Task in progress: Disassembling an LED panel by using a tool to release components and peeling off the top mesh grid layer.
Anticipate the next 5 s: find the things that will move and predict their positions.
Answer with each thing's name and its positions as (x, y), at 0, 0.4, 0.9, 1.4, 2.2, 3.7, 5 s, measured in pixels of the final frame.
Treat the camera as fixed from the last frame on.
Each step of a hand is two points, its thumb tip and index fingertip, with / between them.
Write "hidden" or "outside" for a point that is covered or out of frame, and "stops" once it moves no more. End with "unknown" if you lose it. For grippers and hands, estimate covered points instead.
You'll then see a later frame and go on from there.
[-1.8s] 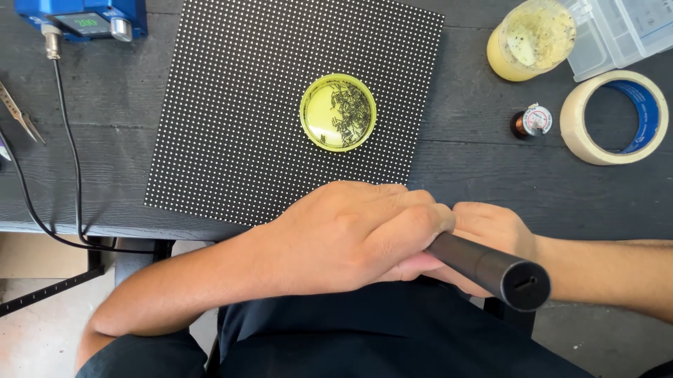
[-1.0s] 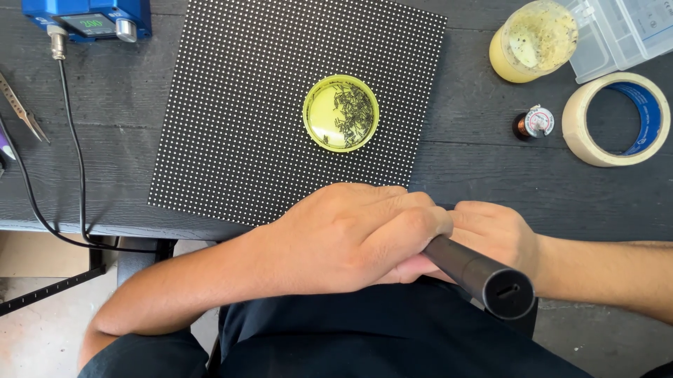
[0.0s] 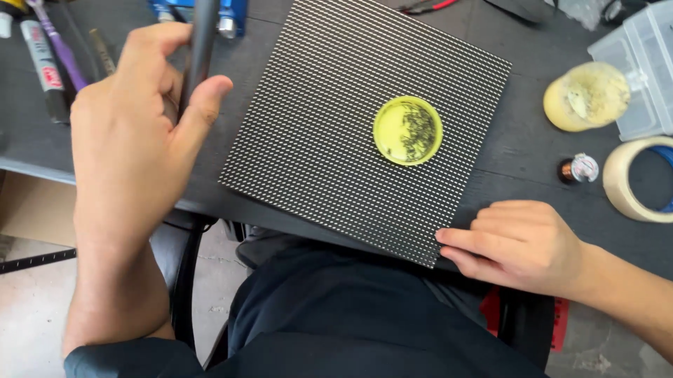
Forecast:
gray electric screwdriver: (198, 63) (213, 100) (224, 110) stops
black square mesh grid: (394, 197) (394, 197) (394, 197) (408, 202) (405, 203) (395, 116) (424, 75)
left hand: (220, 81)/(191, 43) (227, 108)/(211, 81) (284, 159)/(282, 138) (389, 240)/(381, 234) (394, 249)/(383, 222) (392, 198)/(364, 133) (331, 117)/(340, 100)
right hand: (444, 250)/(441, 233) (450, 250)/(446, 236) (451, 242)/(450, 232) (453, 243)/(453, 234) (464, 245)/(462, 234) (483, 171)/(479, 164) (460, 115)/(472, 82)

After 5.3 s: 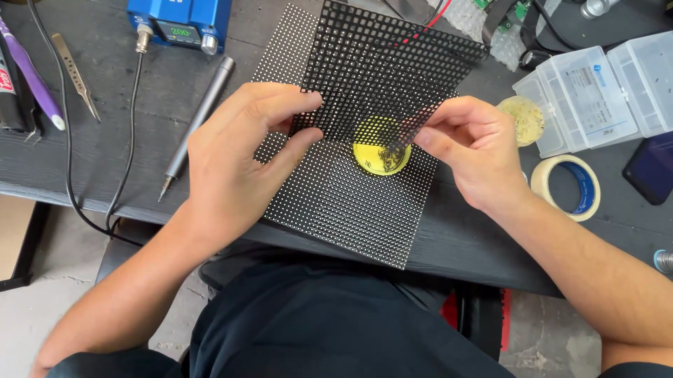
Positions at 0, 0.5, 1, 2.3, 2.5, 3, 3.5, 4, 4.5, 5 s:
black square mesh grid: (384, 76) (354, 66) (430, 104) (454, 107) (443, 109) (434, 111) (440, 97) (440, 101) (446, 93) (431, 100)
left hand: (318, 124)/(316, 102) (303, 121)/(294, 90) (345, 158)/(341, 143) (377, 229)/(348, 247) (380, 231)/(351, 247) (376, 233)/(350, 246) (377, 233)/(352, 249) (377, 241)/(360, 250) (386, 138)/(375, 159) (201, 118)/(200, 103)
right hand: (418, 137)/(424, 119) (402, 141)/(404, 131) (429, 158)/(430, 123) (483, 110)/(478, 115) (476, 122)/(471, 127) (467, 128)/(461, 131) (460, 127)/(455, 126) (457, 131)/(451, 134) (467, 122)/(459, 120) (463, 120)/(456, 118)

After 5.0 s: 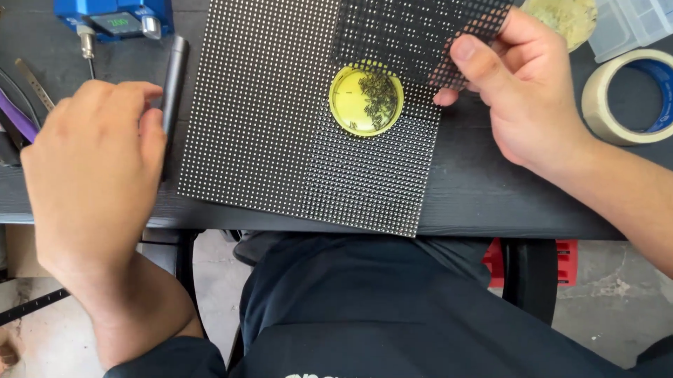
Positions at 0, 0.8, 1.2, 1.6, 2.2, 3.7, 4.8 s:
gray electric screwdriver: (168, 110) (81, 141) (213, 168) (337, 254) (390, 242) (413, 264) (402, 269)
black square mesh grid: (412, 26) (406, 47) (401, 45) (408, 45) (403, 52) stops
left hand: (155, 118)/(150, 100) (123, 170)/(103, 122) (261, 250)/(262, 185) (392, 259)/(405, 203) (402, 248)/(424, 203) (401, 271)/(421, 229) (403, 263)/(418, 231)
right hand: (458, 44)/(452, 42) (455, 49)/(449, 41) (451, 49)/(445, 44) (451, 53)/(443, 56) (445, 63)/(438, 69) (442, 64)/(435, 66) (440, 71)/(434, 70)

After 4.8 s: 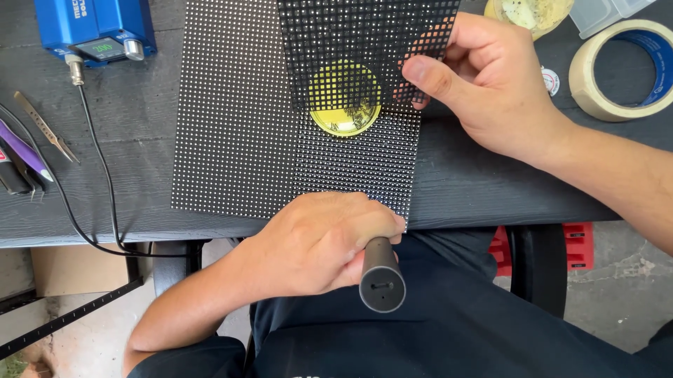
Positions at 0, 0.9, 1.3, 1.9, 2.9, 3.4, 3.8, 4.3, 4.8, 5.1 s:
gray electric screwdriver: (381, 265) (379, 270) (378, 274) (373, 272) (397, 239) (372, 152) (166, 93) (130, 80) (149, 114) (134, 127)
black square mesh grid: (365, 44) (364, 45) (363, 45) (364, 45) (366, 44) (392, 20) (392, 23) (390, 29) (391, 24) (401, 15)
left hand: (381, 259)/(395, 226) (383, 267)/(397, 229) (390, 265)/(397, 231) (394, 263)/(395, 231) (374, 238)/(362, 235) (337, 143)/(357, 126) (199, 84)/(162, 62) (150, 103)/(129, 91) (161, 117)/(143, 125) (162, 102)/(143, 69)
right hand: (408, 63)/(403, 62) (407, 64)/(407, 68) (405, 64)/(406, 67) (407, 64)/(404, 64) (409, 63)/(405, 63) (443, 21)/(444, 26) (448, 7)/(451, 21) (443, 10)/(447, 23) (443, 13)/(451, 19) (451, 8)/(458, 11)

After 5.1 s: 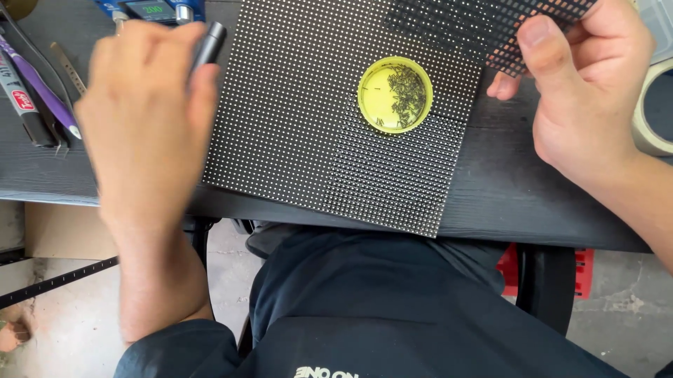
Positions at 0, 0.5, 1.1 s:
black square mesh grid: (473, 21) outside outside
yellow lid holding tiny screws: (395, 94) (400, 97) (130, 53)
left hand: (215, 75)/(204, 39) (406, 164)/(424, 55) (155, 85)/outside

